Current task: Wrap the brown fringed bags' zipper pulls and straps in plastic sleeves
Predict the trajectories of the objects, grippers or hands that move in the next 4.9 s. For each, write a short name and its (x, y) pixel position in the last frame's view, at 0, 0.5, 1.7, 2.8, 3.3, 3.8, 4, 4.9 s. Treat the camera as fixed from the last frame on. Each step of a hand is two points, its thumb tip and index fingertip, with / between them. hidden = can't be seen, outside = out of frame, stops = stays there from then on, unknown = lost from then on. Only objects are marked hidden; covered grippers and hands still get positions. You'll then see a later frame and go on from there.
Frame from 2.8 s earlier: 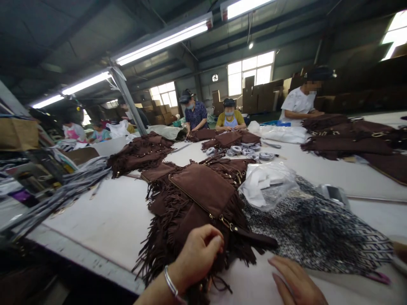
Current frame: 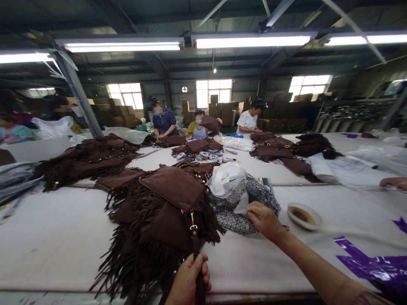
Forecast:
brown fringed bag with wrist strap: (173, 195) (167, 200) (168, 202) (168, 203) (171, 201) (169, 200) (170, 199) (171, 206)
long clear plastic sleeve: (242, 204) (219, 287) outside outside outside outside outside (219, 276)
left hand: (203, 255)/(205, 260) (203, 260)/(205, 265) (207, 261)/(208, 261) (203, 267)/(207, 265) (212, 270)/(216, 264) (191, 213)/(199, 221) (194, 213)/(199, 218) (192, 234)/(203, 238)
right hand: (249, 212)/(248, 218) (219, 272)/(222, 280) (223, 289)/(229, 301) (220, 287)/(223, 299) (217, 283)/(213, 281) (224, 283)/(231, 299) (230, 291)/outside (198, 229)/(199, 244)

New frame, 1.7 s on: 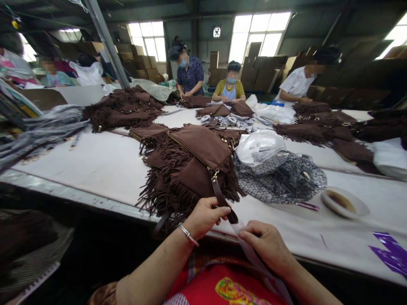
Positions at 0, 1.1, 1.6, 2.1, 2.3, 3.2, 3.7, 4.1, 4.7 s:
brown fringed bag with wrist strap: (198, 154) (198, 154) (200, 154) (198, 153) (200, 152) (199, 158) (197, 161) stops
long clear plastic sleeve: (251, 252) (250, 252) (245, 245) (254, 249) (258, 255) (241, 225) (235, 232) (234, 235) (230, 232)
left hand: (231, 210)/(231, 211) (228, 214)/(230, 214) (235, 218)/(237, 215) (218, 169)/(225, 178) (221, 170)/(225, 176) (219, 187)/(227, 192) (235, 213)/(235, 215) (232, 212)/(234, 212) (230, 215)/(233, 219)
right hand: (241, 233)/(245, 242) (239, 231)/(240, 240) (236, 228)/(232, 225) (246, 230)/(249, 242) (252, 237)/(256, 252) (224, 184)/(223, 196) (223, 185)/(221, 191) (220, 191)/(218, 195) (223, 189)/(223, 194)

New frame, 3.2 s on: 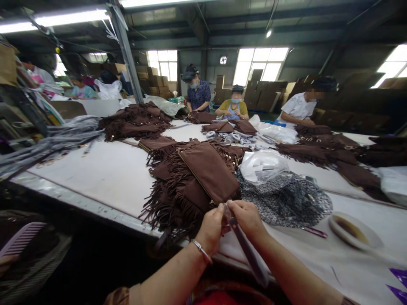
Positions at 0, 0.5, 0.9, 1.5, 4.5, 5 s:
long clear plastic sleeve: (247, 246) (239, 253) (239, 257) (235, 253) (222, 225) (221, 227)
left hand: (225, 204)/(232, 210) (240, 233)/(240, 234) (237, 231)/(238, 232) (235, 235)/(237, 239) (228, 236)/(225, 244) (215, 242)/(219, 246)
right hand: (230, 201)/(228, 213) (228, 202)/(226, 208) (225, 207)/(223, 212) (228, 206)/(227, 211) (322, 223)/(324, 229) (234, 248)/(237, 263)

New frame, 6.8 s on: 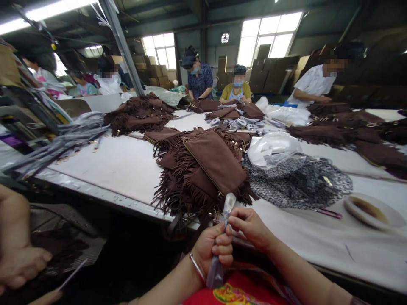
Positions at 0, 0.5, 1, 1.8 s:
long clear plastic sleeve: (221, 240) (222, 238) (247, 233) (237, 210)
left hand: (226, 225)/(229, 233) (227, 223)/(225, 237) (234, 225)/(235, 231) (234, 200)/(232, 208)
right hand: (227, 220)/(231, 227) (229, 217)/(226, 222) (237, 215)/(237, 223) (229, 219)/(226, 224)

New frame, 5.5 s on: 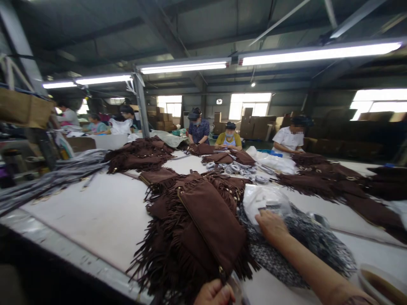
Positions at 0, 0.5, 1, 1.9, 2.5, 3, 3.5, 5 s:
brown fringed bag with wrist strap: hidden hidden (209, 226) (211, 214) (211, 219) (210, 223) stops
small clear plastic sleeve: (267, 208) (267, 212) (266, 218) (241, 292) (241, 295) (240, 298) outside outside

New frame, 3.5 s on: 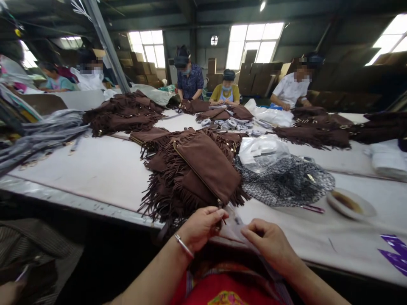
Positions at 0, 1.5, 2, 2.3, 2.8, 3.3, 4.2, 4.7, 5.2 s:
small clear plastic sleeve: (234, 230) (233, 237) (229, 234) (228, 232) (217, 221) (216, 207) (212, 212) stops
left hand: (227, 213)/(228, 219) (231, 222)/(222, 226) (226, 215)/(226, 222) (224, 226)/(222, 232) (211, 213)/(212, 222) (219, 204)/(217, 214) (212, 203)/(213, 215) (213, 213)/(217, 215) (213, 210)/(213, 222)
right hand: (243, 230)/(248, 240) (238, 239)/(239, 247) (231, 227)/(231, 233) (225, 214)/(228, 223) (219, 216)/(225, 227) (229, 214)/(226, 211) (224, 214)/(216, 209) (217, 206)/(209, 205) (217, 209)/(217, 214)

